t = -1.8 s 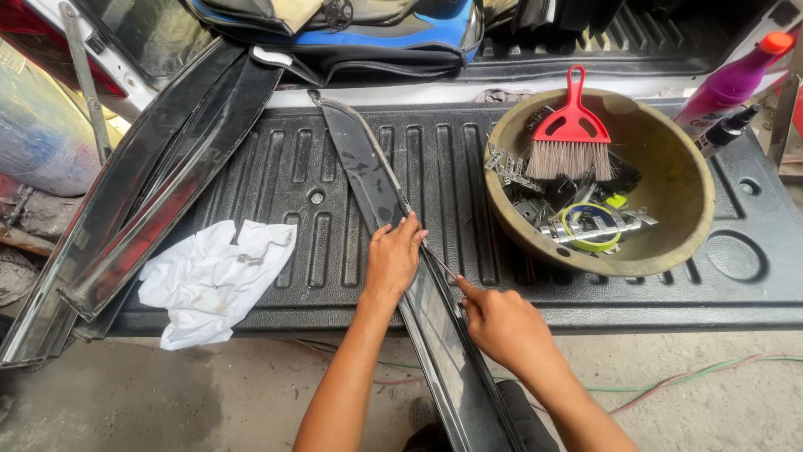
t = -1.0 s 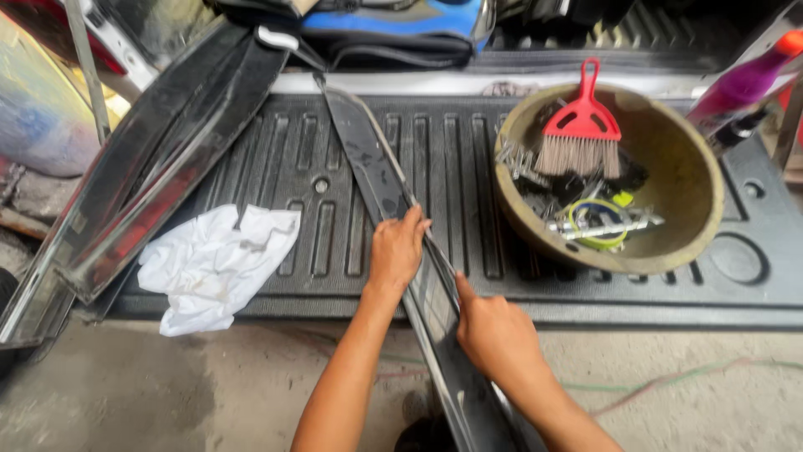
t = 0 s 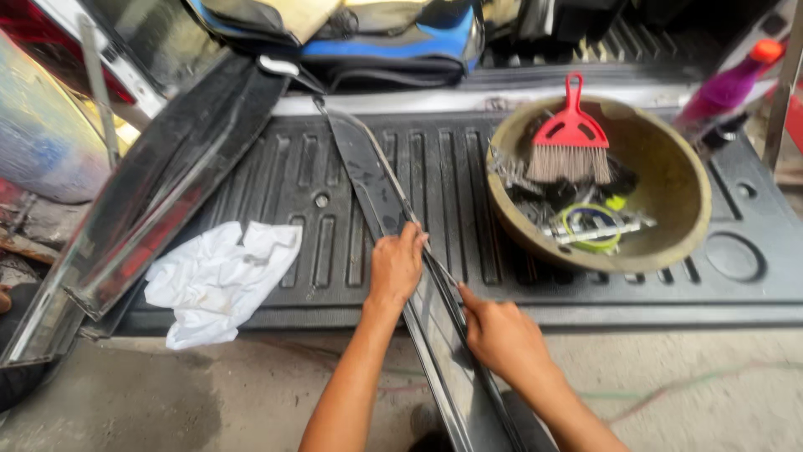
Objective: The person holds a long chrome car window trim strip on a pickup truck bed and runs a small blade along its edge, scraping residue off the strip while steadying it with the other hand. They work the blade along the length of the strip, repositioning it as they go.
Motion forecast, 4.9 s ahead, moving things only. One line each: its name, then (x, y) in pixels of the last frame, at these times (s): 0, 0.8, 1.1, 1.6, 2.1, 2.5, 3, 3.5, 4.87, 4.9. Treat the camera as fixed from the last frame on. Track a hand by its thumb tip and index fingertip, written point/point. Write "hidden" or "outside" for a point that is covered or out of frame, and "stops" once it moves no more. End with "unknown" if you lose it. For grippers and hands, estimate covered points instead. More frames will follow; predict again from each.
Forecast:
left hand: (425, 234)/(418, 232) (425, 234)/(418, 233) (427, 235)/(419, 234) (427, 234)/(420, 233) (425, 232)/(415, 236) (423, 232)/(413, 238) (416, 234)/(409, 238) (412, 232)/(406, 236) stops
right hand: (471, 314)/(461, 291) (476, 306)/(463, 286) (484, 299)/(470, 282) (486, 294)/(472, 277) (471, 308)/(462, 286) (469, 311)/(460, 284) (466, 309)/(455, 285) (468, 304)/(454, 282) (461, 304)/(453, 283) (460, 305)/(453, 283)

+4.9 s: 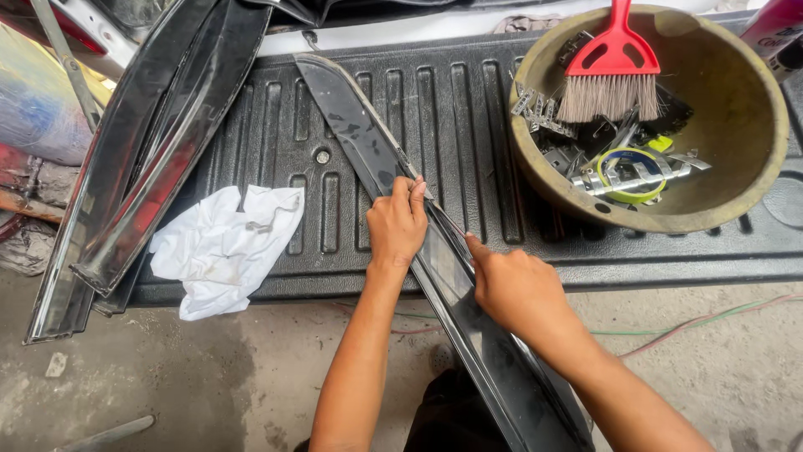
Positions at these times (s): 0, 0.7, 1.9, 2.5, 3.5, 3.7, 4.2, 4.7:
long dark window visor with chrome trim: (435, 257) (440, 260) (468, 273) (475, 277) (476, 267) stops
small blade with black handle: (464, 235) (461, 232) (538, 309) (536, 302) (535, 270) (543, 273) stops
left hand: (421, 183)/(414, 189) (421, 181)/(415, 189) (453, 191)/(443, 191) (463, 204)/(450, 204) (466, 199)/(452, 200) stops
right hand: (477, 262)/(469, 238) (483, 268)/(472, 236) (529, 331)/(534, 284) (541, 326)/(534, 293) (553, 301)/(540, 270) stops

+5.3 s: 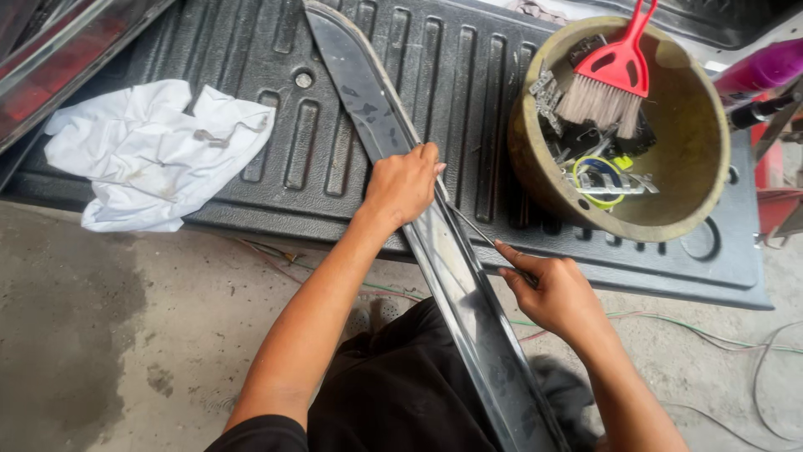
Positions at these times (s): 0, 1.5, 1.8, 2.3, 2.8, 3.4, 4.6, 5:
long dark window visor with chrome trim: (433, 232) (434, 229) (434, 230) (434, 235) (433, 238) (433, 236) (439, 259) (441, 256)
small blade with black handle: (496, 246) (492, 243) (492, 246) (491, 248) (490, 242) (488, 244) (495, 301) (498, 297)
left hand: (442, 164)/(426, 163) (443, 161)/(427, 162) (444, 165)/(427, 164) (441, 166)/(425, 165) (439, 167)/(424, 166) (439, 167)/(424, 166) (447, 210)/(430, 197) (449, 203)/(430, 194)
right hand: (509, 278)/(504, 248) (504, 276)/(500, 246) (502, 274)/(500, 244) (499, 276)/(495, 246) (502, 275)/(496, 244) (495, 274)/(488, 243) (493, 324)/(498, 289) (499, 317)/(500, 286)

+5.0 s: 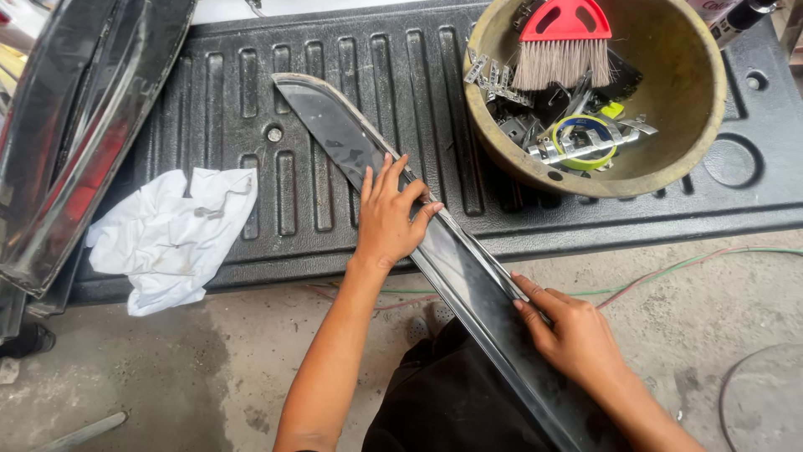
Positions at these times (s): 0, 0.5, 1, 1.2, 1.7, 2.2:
long dark window visor with chrome trim: (449, 257) (448, 259) (451, 256) (450, 254) (453, 255) (463, 243)
small blade with black handle: (513, 284) (502, 276) (498, 262) (502, 264) (507, 256) (529, 242)
left hand: (442, 205)/(422, 200) (434, 191)/(415, 167) (431, 186)/(409, 163) (429, 185)/(410, 164) (427, 183)/(409, 161) (436, 179)/(420, 163)
right hand: (518, 304)/(513, 272) (507, 299)/(502, 266) (511, 289)/(503, 259) (513, 289)/(504, 259) (516, 278)/(508, 250) (543, 263)/(533, 240)

